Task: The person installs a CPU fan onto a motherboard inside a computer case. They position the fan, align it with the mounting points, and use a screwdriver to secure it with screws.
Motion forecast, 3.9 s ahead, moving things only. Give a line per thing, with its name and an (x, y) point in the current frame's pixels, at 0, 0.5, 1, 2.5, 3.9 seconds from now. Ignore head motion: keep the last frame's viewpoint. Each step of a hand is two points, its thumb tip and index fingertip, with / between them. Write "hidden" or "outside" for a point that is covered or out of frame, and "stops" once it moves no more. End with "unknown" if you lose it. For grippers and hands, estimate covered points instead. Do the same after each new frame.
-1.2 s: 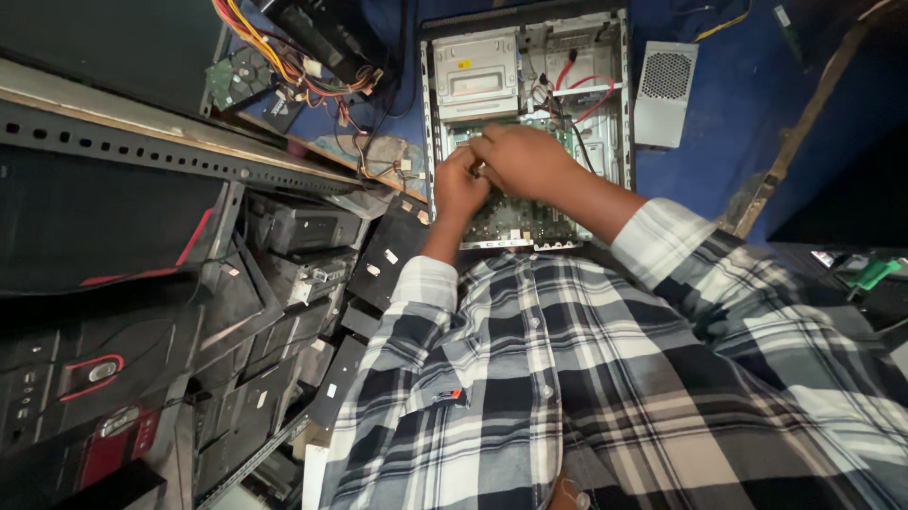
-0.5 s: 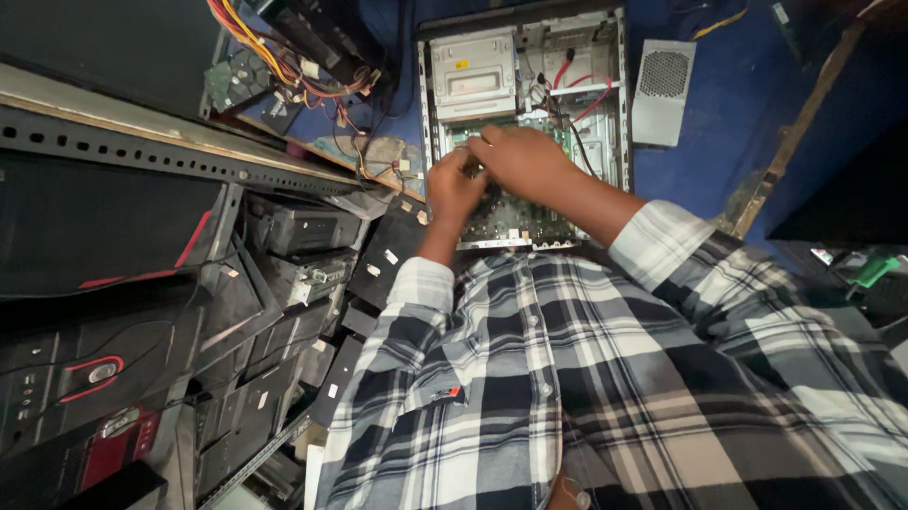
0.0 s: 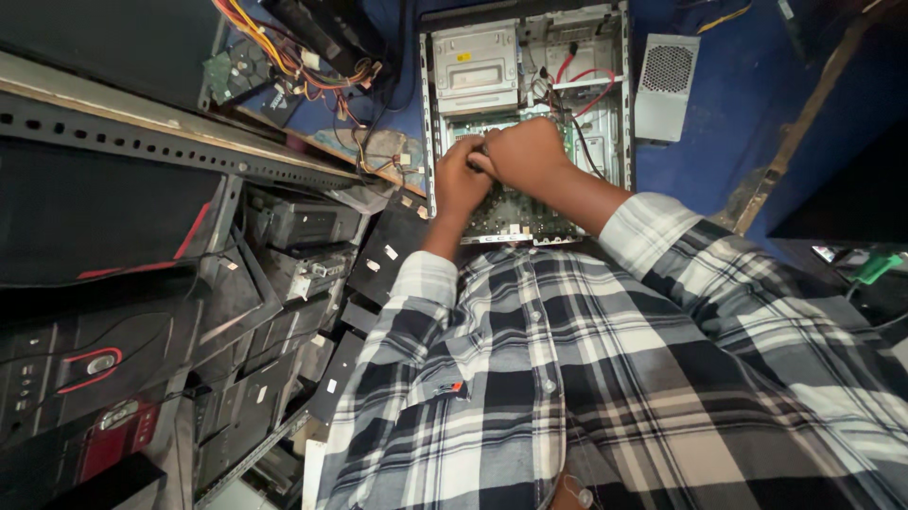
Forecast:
open computer case: (528, 122) (528, 122) (528, 122) (520, 143) (500, 137)
green-handled screwdriver: (481, 150) (471, 155) (470, 162) (670, 235) (604, 162)
left hand: (490, 155)/(483, 134) (491, 158)/(469, 116) (493, 163)/(478, 124) (445, 234)/(425, 204) (430, 221)/(438, 215)
right hand: (474, 164)/(500, 150) (494, 158)/(485, 142) (488, 162)/(489, 145) (667, 189)/(688, 188) (576, 194)/(578, 173)

